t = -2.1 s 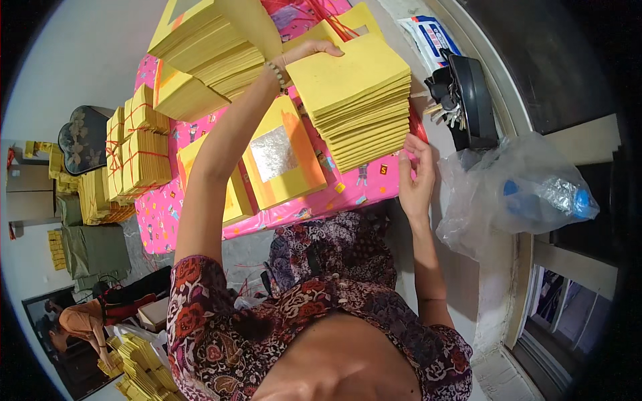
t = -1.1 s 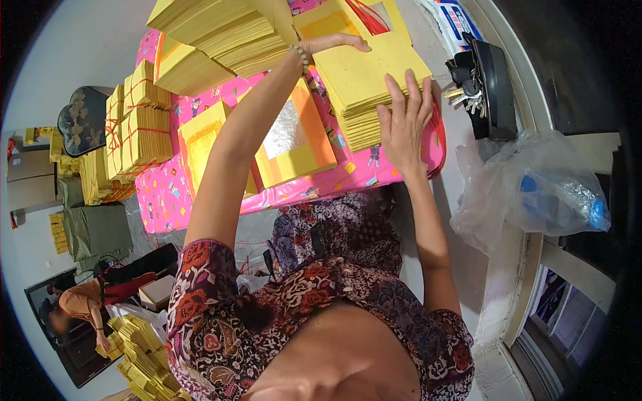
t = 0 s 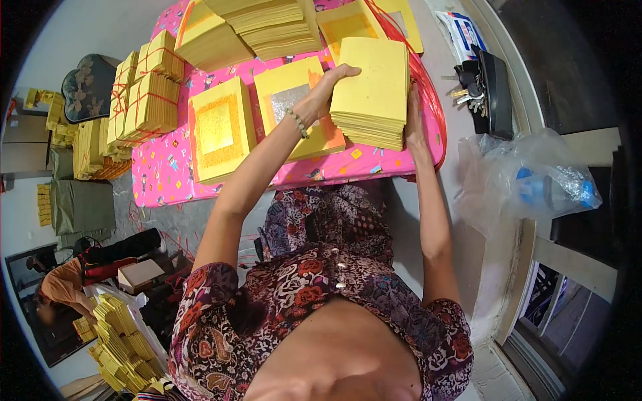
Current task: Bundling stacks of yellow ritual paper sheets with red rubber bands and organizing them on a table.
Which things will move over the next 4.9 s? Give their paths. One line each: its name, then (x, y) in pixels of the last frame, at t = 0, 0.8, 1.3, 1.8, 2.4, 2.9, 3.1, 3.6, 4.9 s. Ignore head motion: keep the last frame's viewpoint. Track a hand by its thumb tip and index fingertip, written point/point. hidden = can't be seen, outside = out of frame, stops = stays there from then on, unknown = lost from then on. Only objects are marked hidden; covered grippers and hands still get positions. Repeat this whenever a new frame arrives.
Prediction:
stack of folded yellow paper: (371, 92) (385, 90) (390, 90) (361, 85) (382, 82) (387, 82) (386, 81) (385, 80) (384, 90)
left hand: (359, 69)/(364, 75) (372, 68)/(378, 74) (373, 72)/(378, 76) (329, 65)/(343, 69) (334, 65)/(356, 66) (346, 71)/(358, 66) (341, 67)/(357, 64) (337, 62)/(360, 63) outside
right hand: (416, 92)/(406, 82) (419, 85)/(400, 72) (418, 88)/(412, 70) (385, 74)/(374, 62) (419, 84)/(412, 69) (406, 112)/(415, 85) (413, 103)/(412, 81) (420, 83)/(426, 79) (441, 5)/(454, 11)

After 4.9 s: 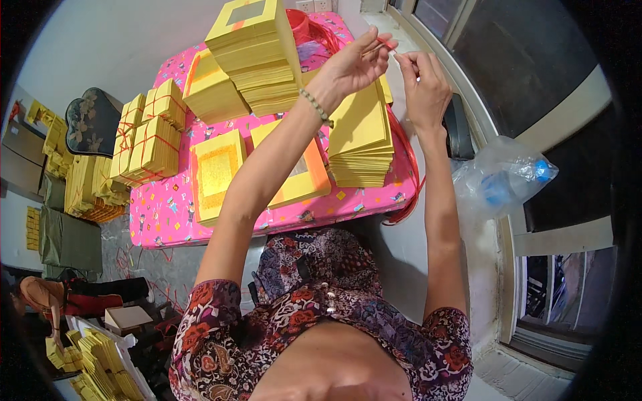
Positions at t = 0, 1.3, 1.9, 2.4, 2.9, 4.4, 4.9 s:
stack of folded yellow paper: (359, 135) (359, 135) (360, 141) (358, 141) (361, 140) (284, 128) (280, 137)
red tying string: (390, 48) (360, 122) (357, 128) (354, 127) (358, 131) (267, 77) (263, 104)
left hand: (373, 31)/(387, 44) (321, 119)/(331, 120) (342, 134)/(337, 143) (343, 133)/(349, 140) (342, 129)/(356, 137) (233, 96)/(245, 85) (242, 129)/(254, 120)
right hand: (398, 59)/(409, 61) (404, 128)/(394, 133) (386, 144)/(382, 151) (384, 145)/(379, 151) (392, 149)/(386, 151) (309, 66)/(303, 68) (294, 89)/(290, 92)

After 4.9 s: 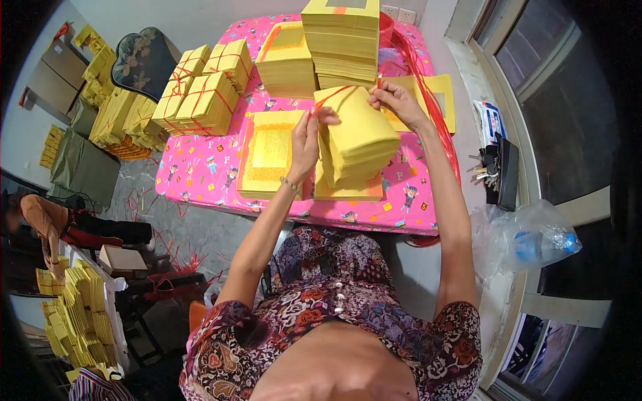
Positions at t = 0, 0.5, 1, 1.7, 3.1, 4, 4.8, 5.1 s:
red tying string: (341, 94) (354, 85) (355, 87) (365, 90) (359, 112) (360, 122) (349, 118) (334, 117)
left hand: (315, 112)/(329, 107) (345, 95)/(347, 98) (361, 100)/(364, 107) (361, 96)/(360, 109) (338, 110)/(346, 109) (340, 108)/(345, 111) (336, 88)/(330, 99) (321, 83)/(326, 93)
right hand: (374, 90)/(369, 92) (360, 89)/(360, 89) (359, 90)/(364, 90) (372, 103)/(372, 102) (390, 96)/(395, 105) (378, 188)/(370, 189) (364, 178)/(358, 179) (389, 165)/(385, 166)

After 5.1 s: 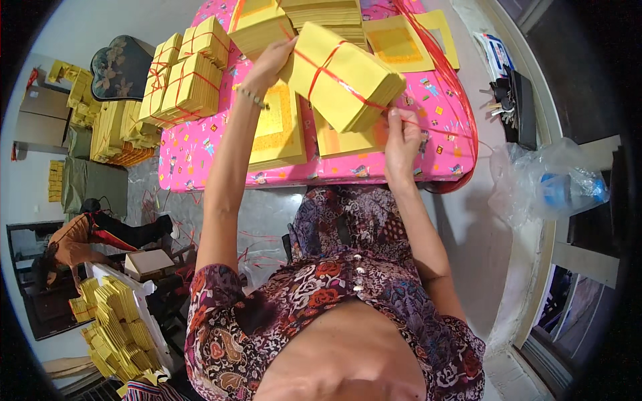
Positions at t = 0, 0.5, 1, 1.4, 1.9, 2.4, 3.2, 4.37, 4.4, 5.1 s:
stack of folded yellow paper: (343, 78) (352, 101) (342, 99) (343, 82) (336, 97) stops
red tying string: (323, 70) (352, 99) (344, 98) (344, 81) (338, 92) (336, 75) (344, 67) (340, 69) stops
left hand: (301, 39)/(310, 48) (295, 86)/(309, 84) (289, 88)/(301, 85) (272, 75)/(287, 66) (257, 83)/(272, 77) (333, 66)/(328, 69) (345, 52)/(334, 78) (342, 59)/(341, 58) (341, 59)/(341, 58) (338, 61)/(340, 53)
right hand: (393, 110)/(389, 113) (407, 110)/(402, 110) (399, 94)/(393, 100) (402, 67)/(399, 73) (390, 68)/(385, 68) (353, 74)/(353, 67) (358, 57)/(356, 57) (364, 116)/(354, 54) (364, 116)/(354, 53) (354, 58)/(350, 57)

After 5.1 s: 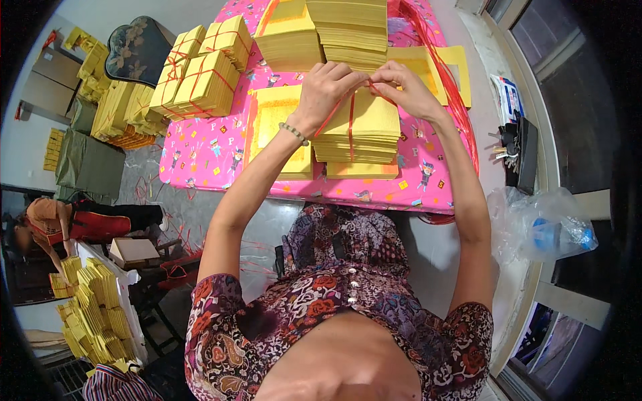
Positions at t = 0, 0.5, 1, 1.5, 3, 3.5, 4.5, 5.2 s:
red tying string: (357, 94) (358, 98) (358, 101) (360, 102) (358, 103) (363, 107) (358, 106) (361, 100)
left hand: (360, 86)/(363, 78) (351, 96)/(352, 91) (368, 85)/(366, 93) (364, 82)/(364, 91) (381, 89)/(379, 95) (374, 102)/(375, 100) (366, 99)/(369, 95) (355, 100)/(354, 96)
right hand: (375, 85)/(371, 82) (393, 97)/(400, 96) (393, 102)/(402, 103) (399, 103)/(407, 107) (389, 104)/(397, 102) (380, 101)/(382, 96) (378, 97)/(375, 94) (388, 97)/(392, 95)

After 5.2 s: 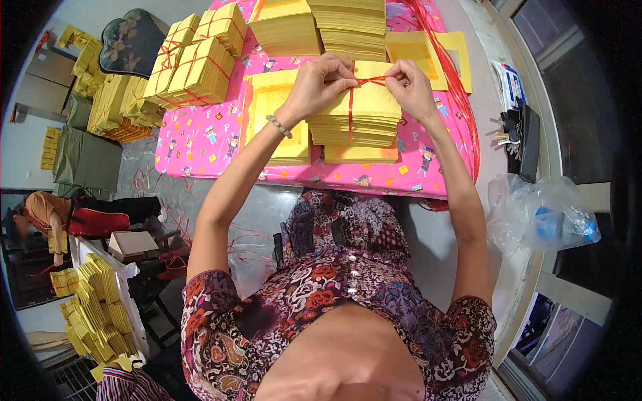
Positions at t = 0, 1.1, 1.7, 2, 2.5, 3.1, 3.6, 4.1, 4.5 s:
stack of folded yellow paper: (353, 106) (361, 123) (366, 114) (362, 116) (364, 119) (363, 122) (363, 126) (363, 121) (365, 120)
red tying string: (359, 83) (362, 122) (367, 114) (364, 115) (366, 118) (366, 123) (367, 125) (366, 121) (368, 120)
left hand: (353, 83)/(351, 79) (346, 160)/(311, 114) (334, 127)/(317, 99) (336, 95)/(319, 78) (338, 100)/(317, 81) (335, 97)/(318, 80) (333, 75)/(345, 83) (308, 100)/(314, 85) (335, 126)/(316, 101)
right hand: (386, 80)/(390, 79) (400, 158)/(412, 120) (421, 120)/(409, 106) (420, 96)/(410, 83) (419, 100)/(400, 90) (417, 97)/(398, 90) (403, 83)/(391, 86) (423, 106)/(420, 91) (399, 135)/(415, 108)

